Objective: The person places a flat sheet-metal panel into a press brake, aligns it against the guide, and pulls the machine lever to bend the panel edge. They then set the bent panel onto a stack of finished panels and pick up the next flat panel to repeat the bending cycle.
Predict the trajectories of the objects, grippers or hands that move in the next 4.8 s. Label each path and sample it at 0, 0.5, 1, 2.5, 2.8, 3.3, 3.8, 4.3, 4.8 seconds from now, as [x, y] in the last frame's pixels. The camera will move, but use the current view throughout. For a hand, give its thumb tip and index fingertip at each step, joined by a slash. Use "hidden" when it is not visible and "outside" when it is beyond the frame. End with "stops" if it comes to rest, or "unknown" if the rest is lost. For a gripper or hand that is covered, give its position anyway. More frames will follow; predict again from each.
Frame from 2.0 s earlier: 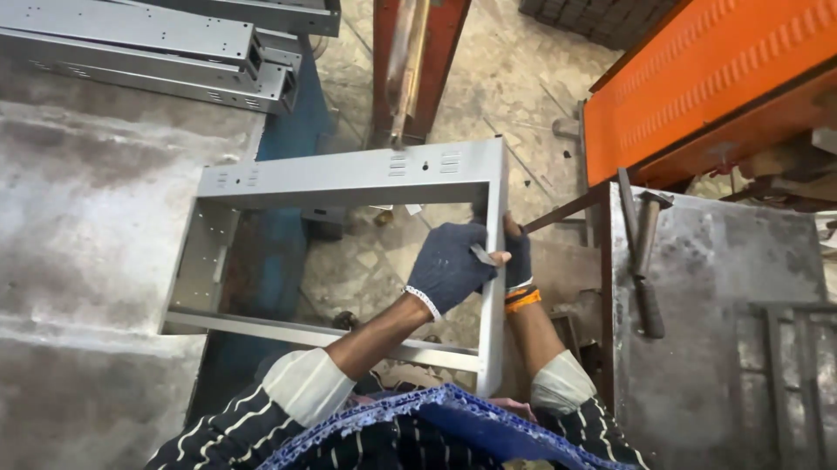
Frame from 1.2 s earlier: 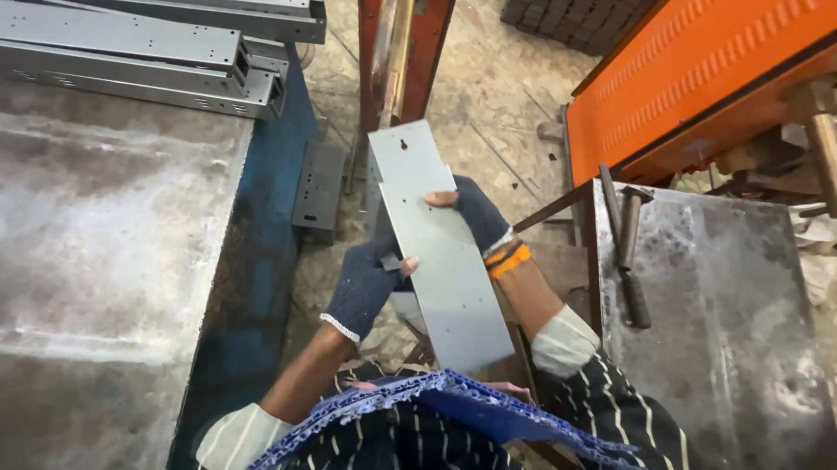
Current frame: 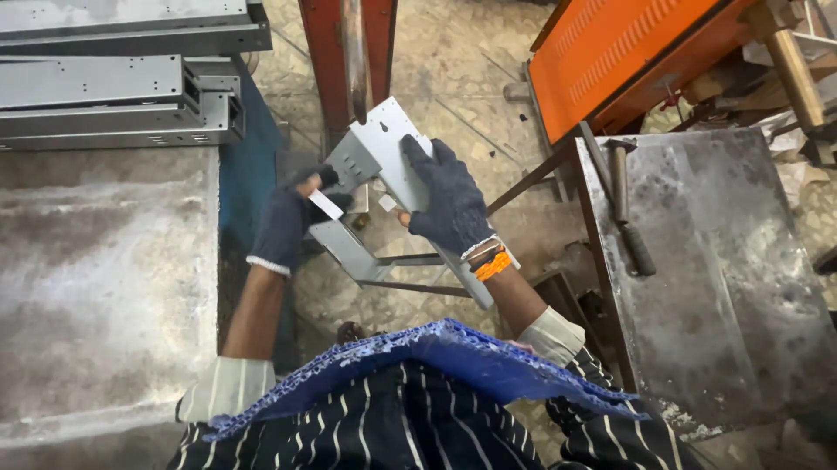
gray rectangular sheet-metal frame: [399, 209] [403, 205] [400, 207] [398, 207] [407, 206] [415, 207] [423, 209] stops
small flat metal strip: [324, 204] [331, 150] [329, 145] [346, 127] hidden hidden hidden hidden hidden
left hand: [315, 182]/[328, 168] [326, 166]/[324, 153] [334, 150]/[328, 131] [352, 134]/[347, 105] [371, 183]/[343, 112] [374, 149]/[340, 119] [382, 143]/[345, 119] [391, 149]/[352, 119] [358, 146]/[348, 122]
right hand: [400, 218]/[411, 137] [405, 218]/[409, 135] [405, 222]/[408, 137] [381, 204]/[389, 119] [391, 204]/[390, 117] [393, 201]/[395, 120] [394, 200]/[396, 118] [393, 202]/[401, 124] [393, 203]/[401, 124]

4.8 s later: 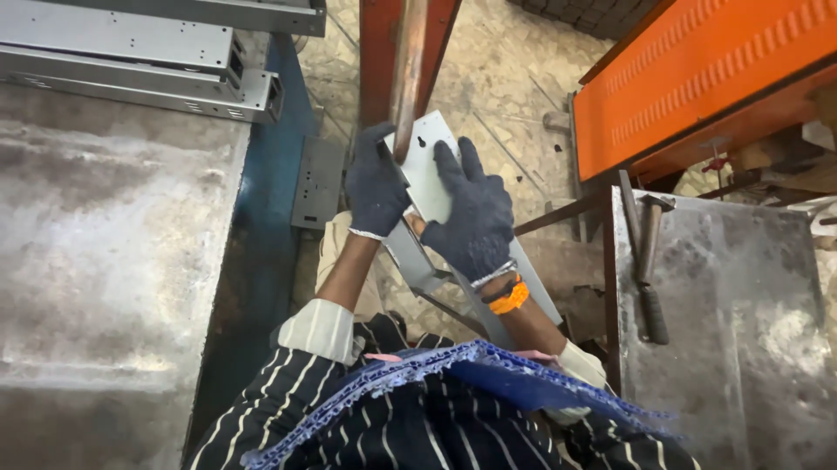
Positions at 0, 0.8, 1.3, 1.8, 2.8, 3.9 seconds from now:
gray rectangular sheet-metal frame: [447, 238] [453, 243] [455, 240] [457, 247] [450, 244] [481, 208]
left hand: [392, 157]/[388, 130] [420, 167]/[402, 126] [425, 172]/[403, 129] [419, 178]/[403, 138] [404, 157]/[397, 124] [435, 198]/[390, 157]
right hand: [415, 225]/[443, 147] [417, 216]/[435, 133] [422, 211]/[438, 131] [421, 219]/[438, 140] [412, 207]/[434, 133] [438, 215]/[419, 147]

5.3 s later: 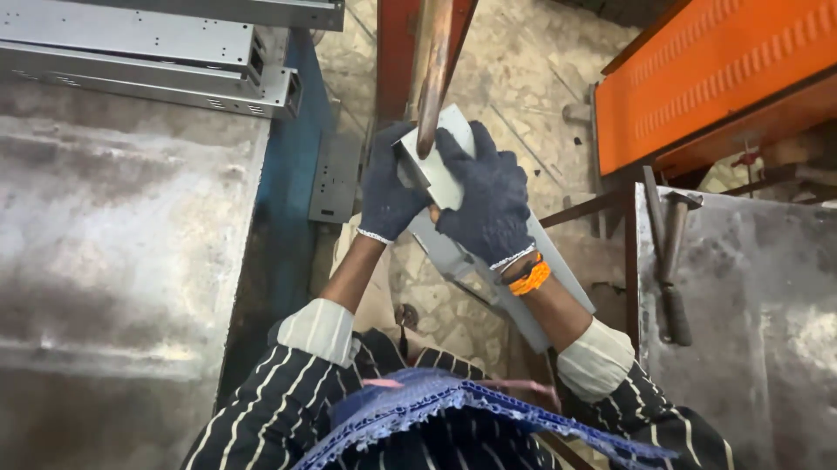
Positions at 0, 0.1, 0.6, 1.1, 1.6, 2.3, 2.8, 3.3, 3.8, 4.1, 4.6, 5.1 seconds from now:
gray rectangular sheet-metal frame: [477, 235] [478, 235] [465, 241] [458, 266] [497, 320] [502, 315] [547, 323] [434, 297] [457, 277] [482, 282] [483, 264] [422, 289]
small flat metal strip: hidden hidden hidden hidden hidden [391, 208] [432, 218] [555, 244] [542, 257] [481, 216] [386, 152] [423, 195]
left hand: [439, 185]/[409, 129] [443, 177]/[410, 125] [436, 173]/[416, 122] [444, 200]/[428, 140] [425, 256]/[435, 211] [381, 228]/[390, 230] [418, 241]/[420, 244] [532, 265]/[526, 260] [517, 274]/[521, 265] [474, 245]/[479, 229] [361, 164]/[366, 170] [407, 203]/[402, 219]
right hand: [437, 213]/[438, 132] [435, 213]/[441, 135] [430, 212]/[463, 131] [427, 236]/[487, 154] [452, 302]/[498, 221] [512, 358]/[580, 265] [669, 382]/[759, 275] [503, 327]/[520, 289] [488, 301]/[490, 292] [503, 302]/[512, 287] [536, 295]/[552, 283] [490, 302]/[504, 288]

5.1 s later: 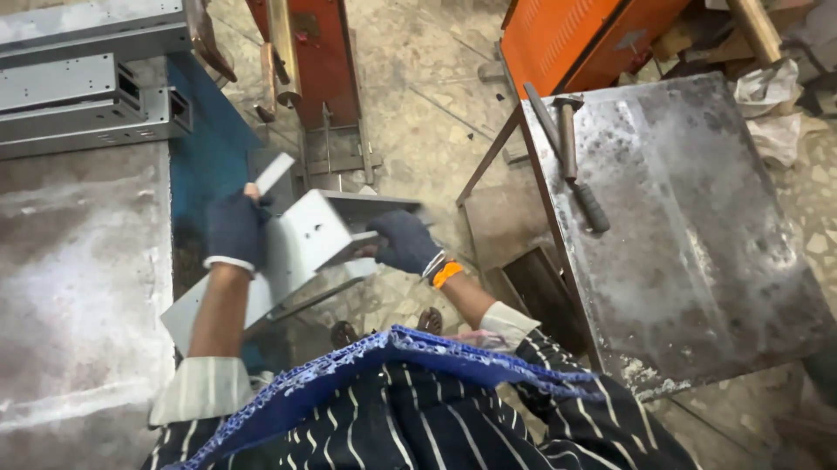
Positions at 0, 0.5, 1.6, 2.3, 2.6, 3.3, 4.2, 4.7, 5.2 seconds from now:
gray rectangular sheet-metal frame: [294, 261] [213, 289] [182, 182] [174, 192] [174, 206] [178, 191] [182, 197] [181, 192] [194, 196]
small flat metal strip: [272, 175] [193, 179] [138, 75] [136, 104] [187, 166] [273, 130] [251, 95] [224, 98] [245, 94]
left hand: [253, 185]/[262, 203] [172, 193]/[190, 204] [113, 82]/[142, 103] [108, 116]/[134, 123] [154, 168]/[168, 159] [170, 139]/[149, 100] [175, 134]/[168, 101] [175, 136]/[166, 105] [180, 131]/[170, 110]
right hand: [360, 254]/[377, 240] [287, 218]/[287, 205] [214, 158]/[243, 63] [213, 176]/[230, 83] [231, 165]/[256, 136] [264, 135]/[267, 124] [243, 93]/[235, 81] [232, 82]/[220, 66] [248, 99]/[233, 82]

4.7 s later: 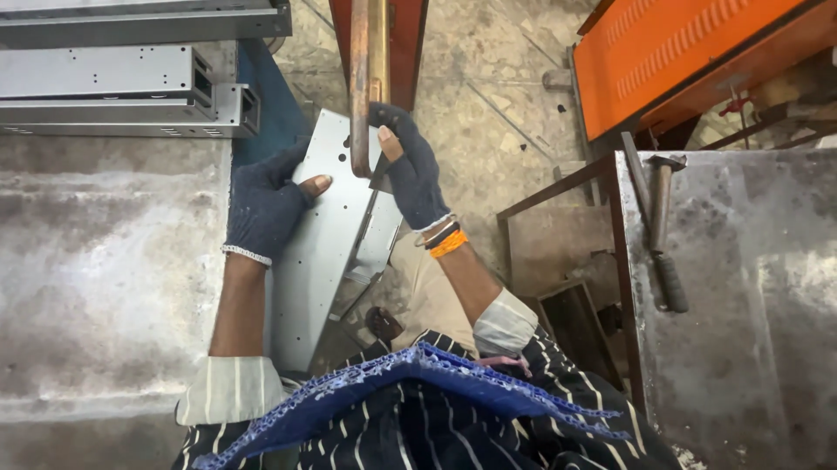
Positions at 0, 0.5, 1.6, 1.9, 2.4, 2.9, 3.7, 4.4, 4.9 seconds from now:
gray rectangular sheet-metal frame: [322, 239] [325, 238] [319, 244] [315, 248] [318, 243] [319, 244] [315, 256] [315, 254] [310, 242]
small flat metal strip: [377, 144] [390, 135] [390, 154] hidden hidden hidden [396, 170] [394, 162] hidden
left hand: [326, 182]/[317, 144] [326, 173]/[314, 146] [322, 180]/[320, 152] [322, 183]/[313, 157] [321, 179]/[318, 155] [323, 179]/[319, 156] [324, 196]/[319, 170] [327, 188]/[323, 165] [326, 179]/[312, 153]
right hand: [392, 130]/[377, 109] [394, 142]/[379, 121] [389, 164]/[382, 141] [360, 206]/[381, 143] [352, 190]/[382, 136] [354, 194]/[381, 139] [390, 181]/[383, 154] [391, 166]/[385, 148] [357, 199]/[388, 142]

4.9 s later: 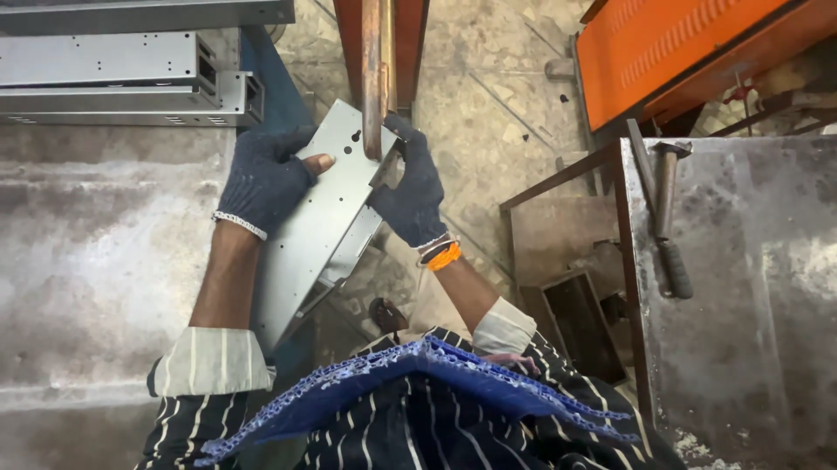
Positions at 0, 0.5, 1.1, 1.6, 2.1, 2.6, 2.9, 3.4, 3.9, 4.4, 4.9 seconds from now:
gray rectangular sheet-metal frame: [311, 225] [309, 222] [311, 221] [316, 207] [282, 216] [289, 208] [307, 195] [311, 198] [323, 221] [325, 261] [316, 282]
small flat metal strip: hidden hidden hidden hidden hidden hidden hidden hidden hidden [402, 168] [427, 166]
left hand: [327, 160]/[312, 134] [328, 157]/[320, 129] [329, 157]/[319, 134] [332, 136]/[323, 114] [322, 144]/[300, 104] [320, 145]/[316, 122] [315, 117]/[310, 113] [320, 115]/[316, 112] [316, 130]/[316, 130] [313, 153]/[306, 183] [329, 184]/[329, 203]
right hand: [359, 181]/[391, 121] [357, 179]/[391, 123] [367, 169]/[398, 119] [378, 168]/[402, 107] [379, 194]/[390, 125] [385, 201]/[386, 137] [398, 182]/[389, 108] [397, 168]/[394, 97] [405, 168]/[387, 108] [403, 169]/[398, 148] [455, 172]/[452, 167]

